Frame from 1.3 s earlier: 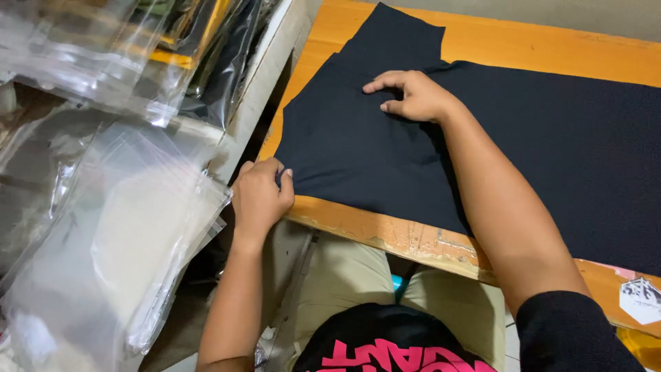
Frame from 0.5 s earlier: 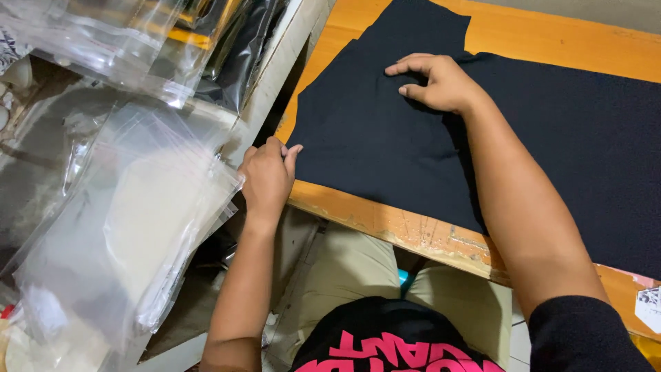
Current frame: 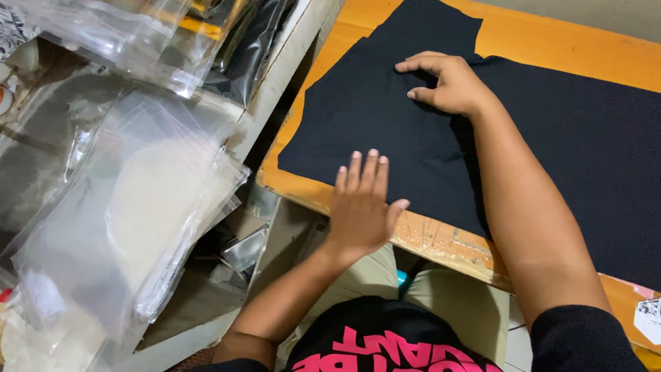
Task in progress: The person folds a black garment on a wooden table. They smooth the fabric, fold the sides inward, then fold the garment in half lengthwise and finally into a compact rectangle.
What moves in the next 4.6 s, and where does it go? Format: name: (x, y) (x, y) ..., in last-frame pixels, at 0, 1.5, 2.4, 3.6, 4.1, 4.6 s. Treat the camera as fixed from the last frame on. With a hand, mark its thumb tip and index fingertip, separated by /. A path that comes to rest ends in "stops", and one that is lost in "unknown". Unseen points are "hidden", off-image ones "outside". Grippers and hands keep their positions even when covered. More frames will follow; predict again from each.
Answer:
black t-shirt: (522, 147) (516, 155) (516, 152) (503, 149) (504, 150) (511, 150)
left hand: (408, 201)/(384, 159) (298, 147)/(287, 151) (458, 154)/(451, 147) (462, 150)/(450, 146) stops
right hand: (410, 96)/(398, 69) (452, 116)/(465, 92) (490, 164)/(500, 154) outside outside (647, 234)/outside

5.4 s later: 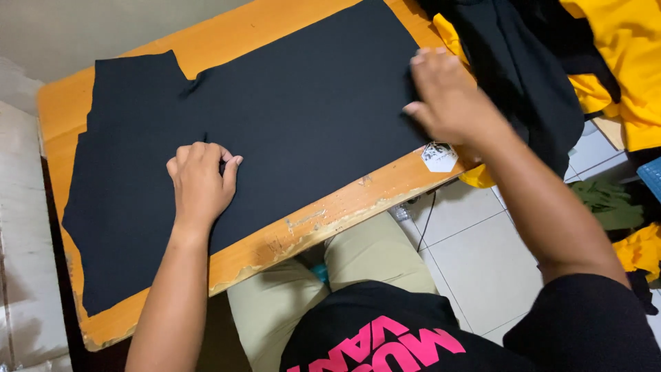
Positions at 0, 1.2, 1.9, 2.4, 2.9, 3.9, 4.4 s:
left hand: (237, 158)/(227, 165) (239, 159)/(229, 165) (266, 233)/(231, 197) (150, 277)/(106, 260) (92, 315)/(73, 310) (88, 297)/(82, 312) (88, 300)/(68, 294)
right hand: (407, 110)/(415, 60) (441, 126)/(443, 83) (357, 152)/(346, 103) (362, 151)/(351, 105) (200, 152)/(184, 118) (129, 143)/(142, 128) (128, 143)/(146, 132)

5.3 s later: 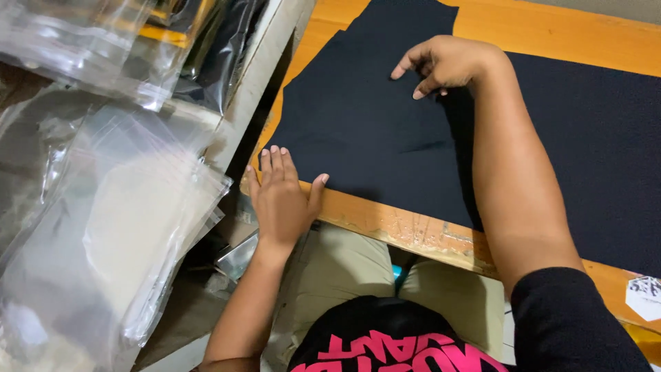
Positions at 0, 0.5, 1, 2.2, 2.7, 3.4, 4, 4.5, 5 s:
black t-shirt: (506, 139) (503, 136) (493, 139) (492, 143) (503, 147) (503, 142) (499, 141) stops
left hand: (324, 175)/(284, 150) (359, 160)/(321, 126) (357, 162)/(310, 127) (304, 177)/(291, 156) (291, 172)/(280, 156) (286, 170)/(283, 158) (286, 173)/(276, 155) (286, 168)/(275, 153) (287, 172)/(275, 160)
right hand: (418, 97)/(394, 79) (390, 84)/(374, 69) (317, 140)/(312, 112) (366, 73)/(368, 66) (415, 169)/(417, 168) (415, 201)/(419, 198) (413, 206)/(416, 203) (398, 99)/(393, 98) (358, 52)/(347, 58)

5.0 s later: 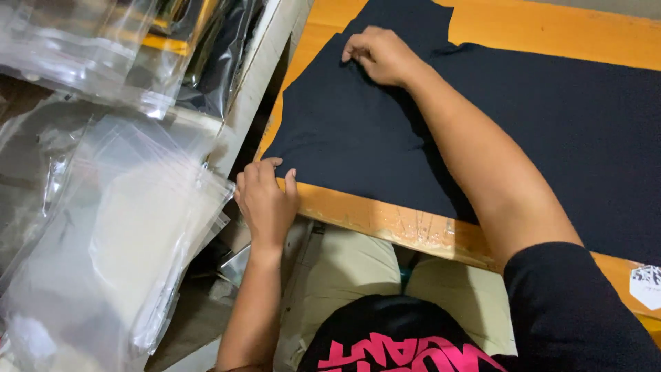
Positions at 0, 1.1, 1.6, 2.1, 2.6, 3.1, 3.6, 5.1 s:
left hand: (289, 174)/(277, 163) (361, 160)/(347, 121) (358, 158)/(333, 118) (355, 158)/(331, 120) (381, 119)/(357, 78) (375, 133)/(369, 103) (346, 121)/(345, 124) (317, 133)/(317, 126)
right hand: (355, 53)/(345, 59) (390, 101)/(371, 85) (402, 106)/(381, 69) (397, 97)/(382, 80) (400, 89)/(381, 68) (408, 103)/(409, 60) (401, 90)/(399, 81) (418, 125)/(415, 120)

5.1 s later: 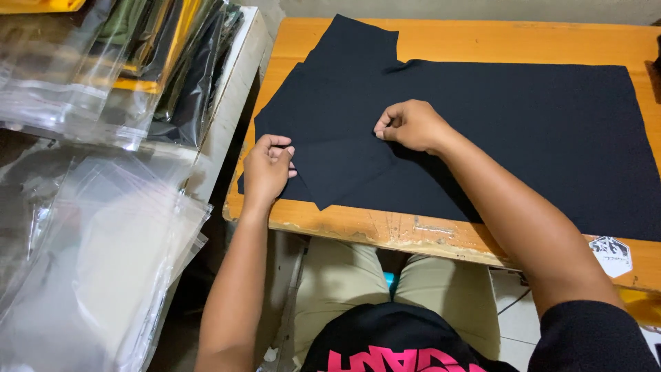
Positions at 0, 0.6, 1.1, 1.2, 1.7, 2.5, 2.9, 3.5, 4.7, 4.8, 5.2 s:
black t-shirt: (449, 143) (450, 141) (449, 138) (449, 139) (450, 141) (440, 141) (446, 146) (440, 149) stops
left hand: (288, 151)/(289, 145) (288, 144)/(287, 139) (287, 138)/(281, 133) (304, 141)/(301, 135) (334, 178)/(315, 140) (350, 164)/(342, 126) (345, 158)/(334, 120) (343, 133)/(328, 101) (318, 94)/(314, 79) (318, 94)/(313, 78) (398, 81)/(410, 54)
right hand: (380, 135)/(378, 130) (381, 141)/(378, 129) (382, 132)/(386, 120) (355, 148)/(355, 122) (340, 190)/(337, 145) (560, 170)/(587, 126) (572, 188)/(606, 143) (535, 167)/(562, 124) (465, 83)/(483, 74) (484, 83)/(500, 74) (579, 86)/(600, 77)

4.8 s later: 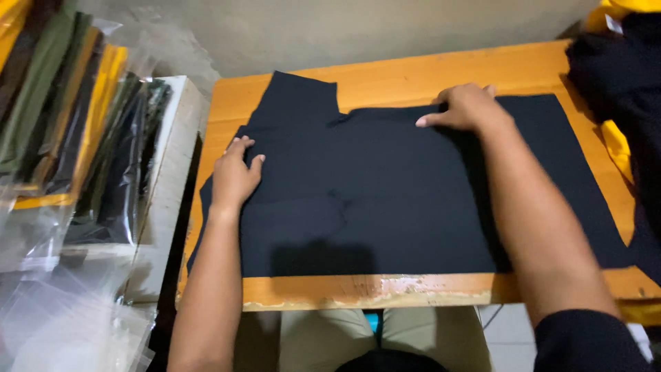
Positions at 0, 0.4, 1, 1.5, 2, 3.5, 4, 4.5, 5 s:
black t-shirt: (390, 191) (394, 191) (393, 203) (396, 214) (392, 221) (391, 222) (396, 224) (395, 223) (405, 217)
left hand: (261, 157)/(253, 142) (337, 134)/(344, 107) (341, 136)/(333, 128) (330, 179)/(330, 179) (326, 198)/(328, 208) (366, 216)/(364, 221) (359, 223)/(358, 221) (273, 199)/(269, 191) (233, 194)/(232, 189)
right hand: (421, 120)/(434, 108) (505, 110)/(521, 99) (557, 105)/(564, 103) (592, 169)/(598, 163) (597, 199)/(589, 196) (604, 225)/(591, 215) (571, 205)/(583, 193) (458, 188)/(466, 154) (310, 155)/(328, 146)

